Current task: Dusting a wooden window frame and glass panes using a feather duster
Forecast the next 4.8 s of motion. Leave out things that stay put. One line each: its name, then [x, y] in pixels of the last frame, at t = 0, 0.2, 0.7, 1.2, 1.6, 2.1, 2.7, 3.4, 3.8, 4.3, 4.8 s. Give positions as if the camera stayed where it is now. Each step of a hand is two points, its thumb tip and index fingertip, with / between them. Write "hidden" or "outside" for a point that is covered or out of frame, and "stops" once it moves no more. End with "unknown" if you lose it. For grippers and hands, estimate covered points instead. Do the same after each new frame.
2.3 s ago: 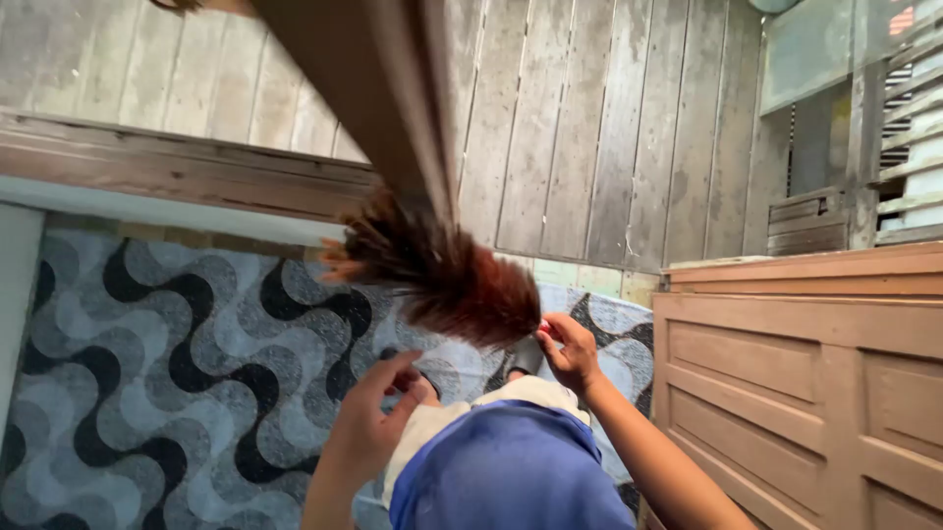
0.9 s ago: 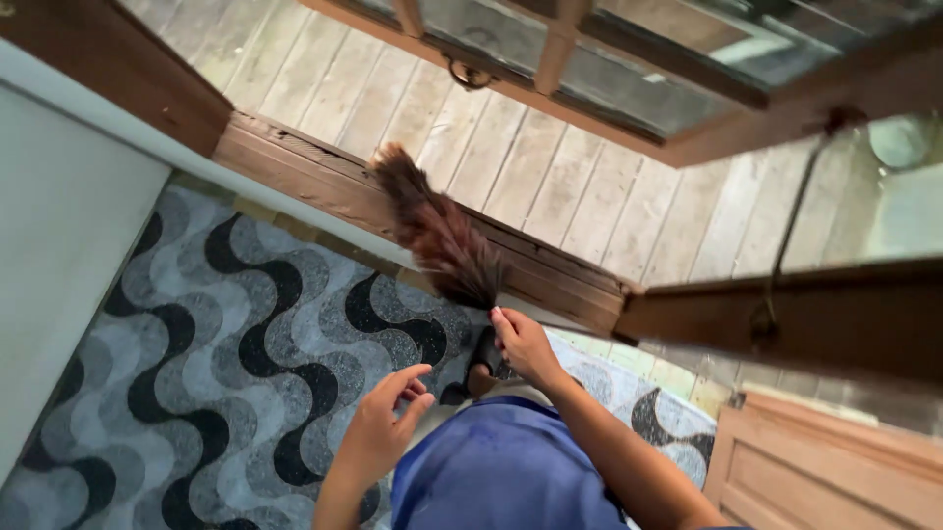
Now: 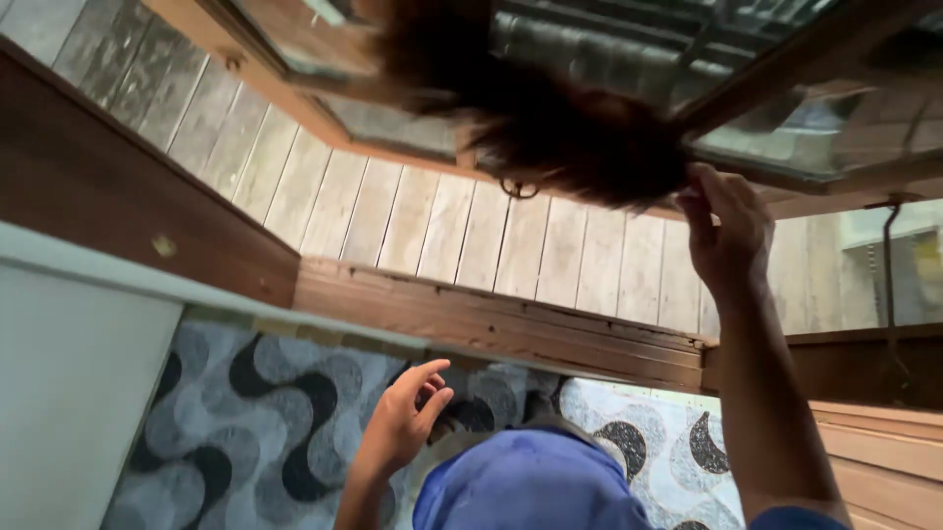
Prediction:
brown feather duster with red handle: [560, 132] [530, 180] [405, 44] outside outside [858, 129] [490, 179] [419, 265] [400, 281] [422, 284] [423, 323]
left hand: [447, 393]/[448, 366] [421, 376]/[423, 352] [411, 366]/[414, 341] [421, 368]/[420, 343] [422, 383]/[419, 359] [412, 347]/[383, 306] [430, 350]/[406, 320] [440, 346]/[415, 317] [426, 346]/[415, 321] [443, 346]/[419, 317] [404, 364]/[409, 365]
right hand: [679, 192]/[694, 168] [626, 211]/[631, 195] [549, 147]/[554, 119] [556, 65]/[549, 90] [510, 124]/[509, 99] [654, 166]/[624, 192] [569, 236]/[572, 223] [496, 287]/[500, 278] [477, 316]/[486, 303] [490, 329]/[503, 322] [488, 386]/[500, 378]

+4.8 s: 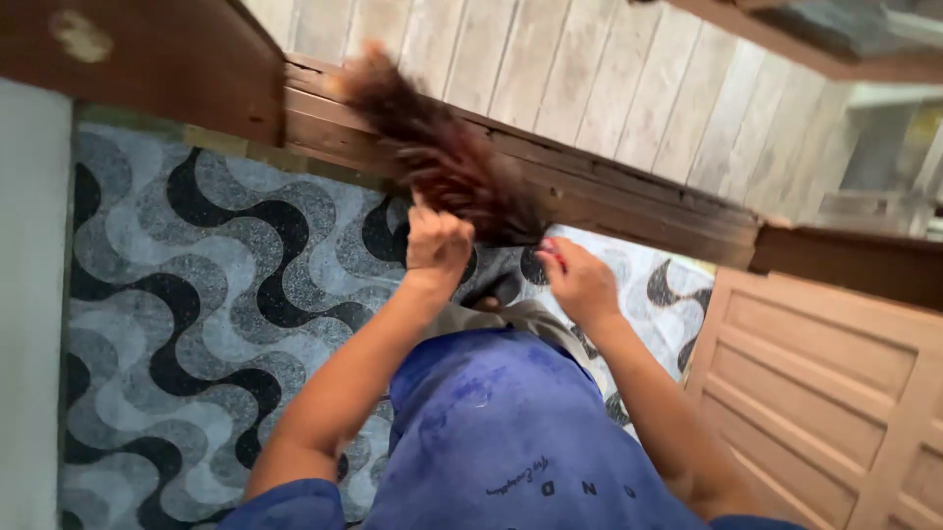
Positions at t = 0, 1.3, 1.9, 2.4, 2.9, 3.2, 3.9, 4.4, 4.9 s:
brown feather duster with red handle: [460, 171] [671, 312] [326, 222] [497, 231] [569, 208] [649, 227] [547, 198] [524, 201] [507, 182]
left hand: [442, 224]/[446, 224] [602, 403]/[595, 373] [345, 337]/[321, 307] [446, 337]/[443, 294] [501, 308]/[495, 265] [611, 343]/[607, 293] [511, 292]/[501, 254] [494, 234]/[449, 198] [487, 216]/[452, 203]
right hand: [539, 254]/[549, 244] [605, 359]/[588, 360] [591, 367]/[575, 357] [534, 328]/[526, 315] [549, 330]/[538, 320] [585, 294]/[572, 307] [594, 281]/[599, 269] [598, 268]/[604, 248] [598, 240]/[604, 218]

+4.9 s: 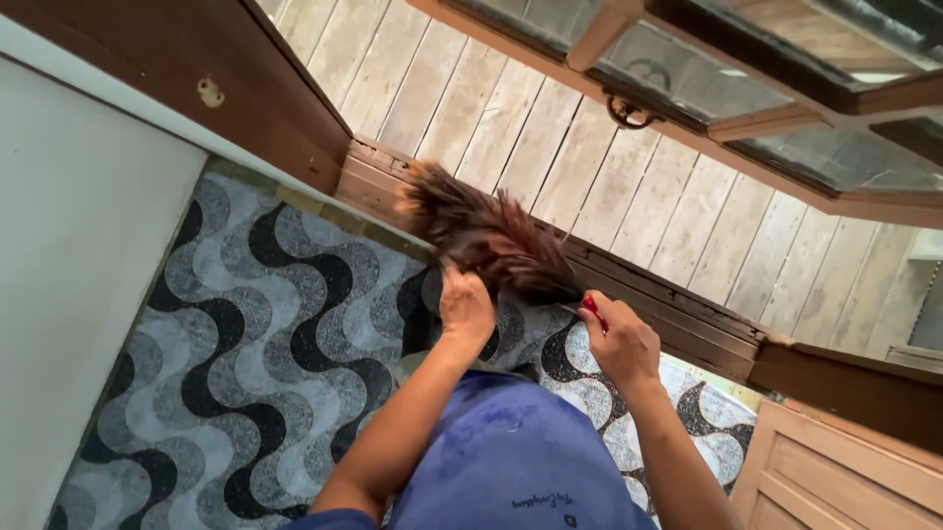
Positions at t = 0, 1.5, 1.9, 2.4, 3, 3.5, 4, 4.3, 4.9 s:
brown feather duster with red handle: [504, 247] [510, 235] [507, 254] [529, 250] [524, 253] [514, 257] [513, 259] [513, 259] [507, 250]
left hand: [484, 276]/[457, 260] [488, 279]/[446, 254] [467, 276]/[446, 259] [487, 274]/[439, 247] [486, 273]/[440, 246] [457, 268]/[439, 246] stops
right hand: [580, 312]/[589, 294] [572, 312]/[582, 292] [579, 334]/[588, 317] [591, 340]/[599, 328] [588, 341]/[599, 328] [584, 344]/[593, 328] [582, 345]/[592, 328] [582, 347]/[591, 329] [575, 329]/[585, 311]

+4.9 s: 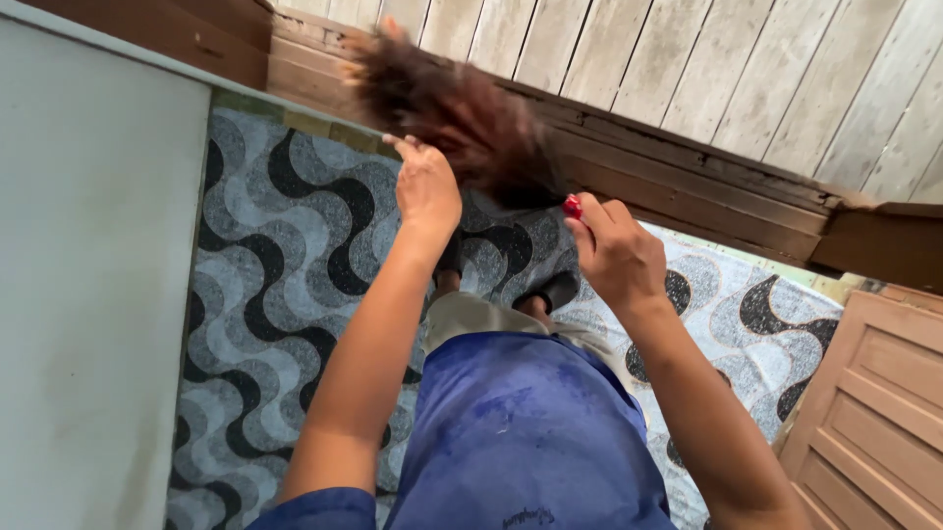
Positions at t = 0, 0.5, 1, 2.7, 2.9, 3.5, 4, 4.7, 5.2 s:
brown feather duster with red handle: [474, 130] [486, 127] [470, 123] outside hidden hidden hidden outside [499, 157]
left hand: [437, 164]/[409, 145] [457, 166]/[404, 139] [460, 178]/[408, 142] unknown
right hand: [567, 220]/[581, 196] [577, 214]/[589, 189] [559, 202]/[573, 181] outside outside unknown

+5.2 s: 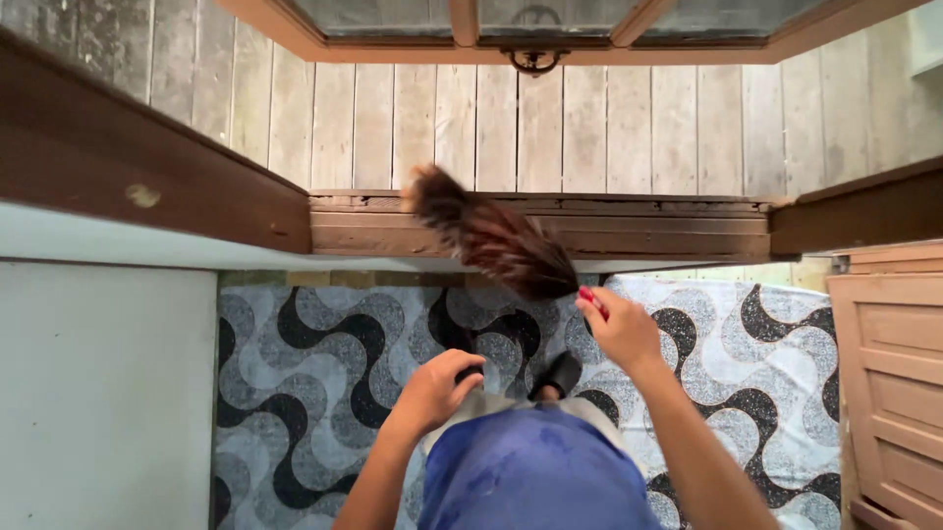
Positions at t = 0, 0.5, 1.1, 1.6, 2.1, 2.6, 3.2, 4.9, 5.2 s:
brown feather duster with red handle: [508, 246] [542, 243] [578, 243] [457, 254] [419, 241] [558, 254] [674, 254] outside [476, 85]
left hand: [481, 379]/[484, 365] [563, 388]/[559, 377] [550, 382]/[550, 366] [533, 377]/[528, 366] [459, 355]/[447, 348] [477, 325]/[471, 292] [571, 270]/[568, 243] outside [369, 136]/[372, 99]
right hand: [576, 303]/[583, 296] [601, 330]/[594, 334] [593, 332]/[587, 332] [515, 329]/[512, 330] [492, 336]/[486, 322] [702, 319]/[702, 301] [748, 393]/[750, 382] [733, 386]/[728, 373] [703, 381]/[701, 369]

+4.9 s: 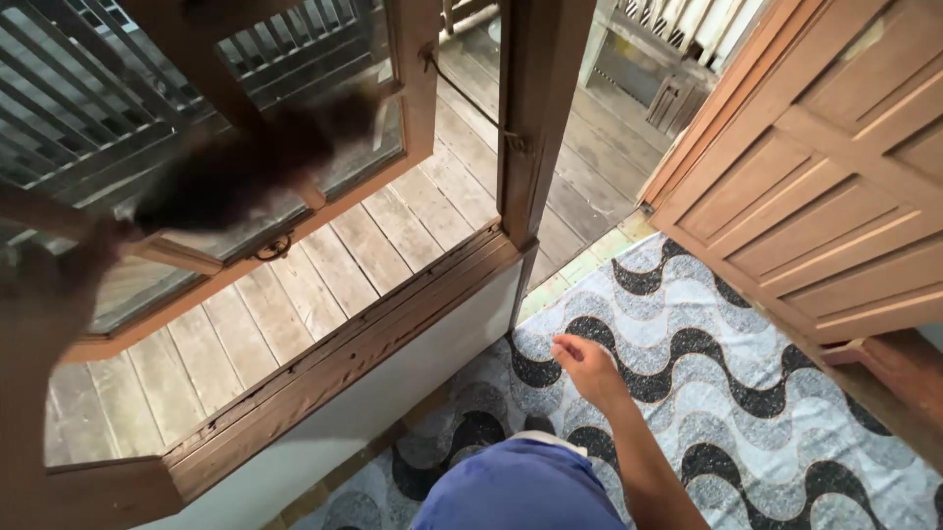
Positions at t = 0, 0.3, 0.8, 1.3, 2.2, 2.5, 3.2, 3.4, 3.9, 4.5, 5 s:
brown feather duster with red handle: [236, 174] [223, 291] [366, 381] [241, 490] [435, 321] [478, 288] [473, 302] [447, 313] [476, 294] [495, 281] [451, 295]
left hand: [122, 250]/[107, 219] [155, 377]/[141, 352] [353, 478]/[341, 463] outside [455, 438]/[438, 394] [355, 431]/[333, 404] [331, 448]/[296, 426] stops
right hand: [554, 349]/[552, 343] [536, 362]/[536, 354] [455, 408]/[454, 395] [429, 432]/[424, 416] [441, 414]/[444, 425] [493, 374]/[496, 376] [493, 373]/[491, 391] [503, 365]/[502, 384] [494, 369]/[497, 372] [511, 344]/[507, 363] [486, 355]/[497, 377]

